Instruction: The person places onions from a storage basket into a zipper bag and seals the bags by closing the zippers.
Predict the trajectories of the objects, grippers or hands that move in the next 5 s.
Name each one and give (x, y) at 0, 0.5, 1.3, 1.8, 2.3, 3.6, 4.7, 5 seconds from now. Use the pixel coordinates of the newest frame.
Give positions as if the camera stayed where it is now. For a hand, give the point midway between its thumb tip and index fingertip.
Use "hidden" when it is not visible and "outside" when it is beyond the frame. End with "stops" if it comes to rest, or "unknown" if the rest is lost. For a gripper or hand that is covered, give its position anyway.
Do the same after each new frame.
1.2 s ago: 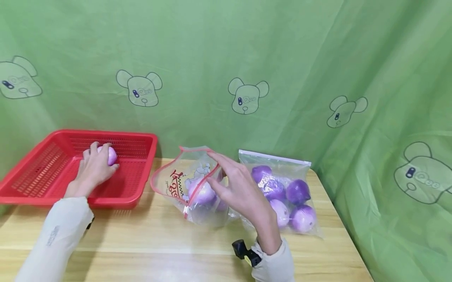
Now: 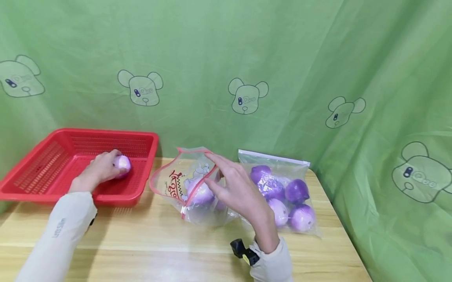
purple and white onion: (120, 165) (125, 166) (135, 155) (156, 156) (174, 168) (180, 203) hidden hidden
Toy Story bag with red zipper: (191, 186) (191, 187) (191, 186) (193, 186) (198, 188) (197, 197) (204, 187) (203, 191)
left hand: (137, 163) (142, 165) (151, 155) (169, 157) (190, 170) (188, 168) (170, 160) (173, 155)
right hand: (217, 166) (217, 167) (217, 166) (219, 165) (222, 166) (214, 173) (264, 168) (259, 154)

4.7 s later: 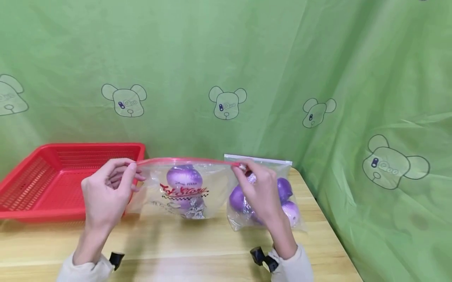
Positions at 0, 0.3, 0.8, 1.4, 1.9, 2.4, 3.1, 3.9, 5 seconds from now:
Toy Story bag with red zipper: (185, 188) (186, 192) (180, 214) (180, 213) (181, 212) (182, 211) (186, 209) (189, 206) hidden
left hand: (151, 164) (154, 159) (212, 173) (211, 178) (209, 176) (203, 174) (194, 168) (184, 163) unknown
right hand: (243, 167) (238, 154) (212, 167) (214, 168) (217, 168) (220, 176) (228, 174) (233, 171) unknown

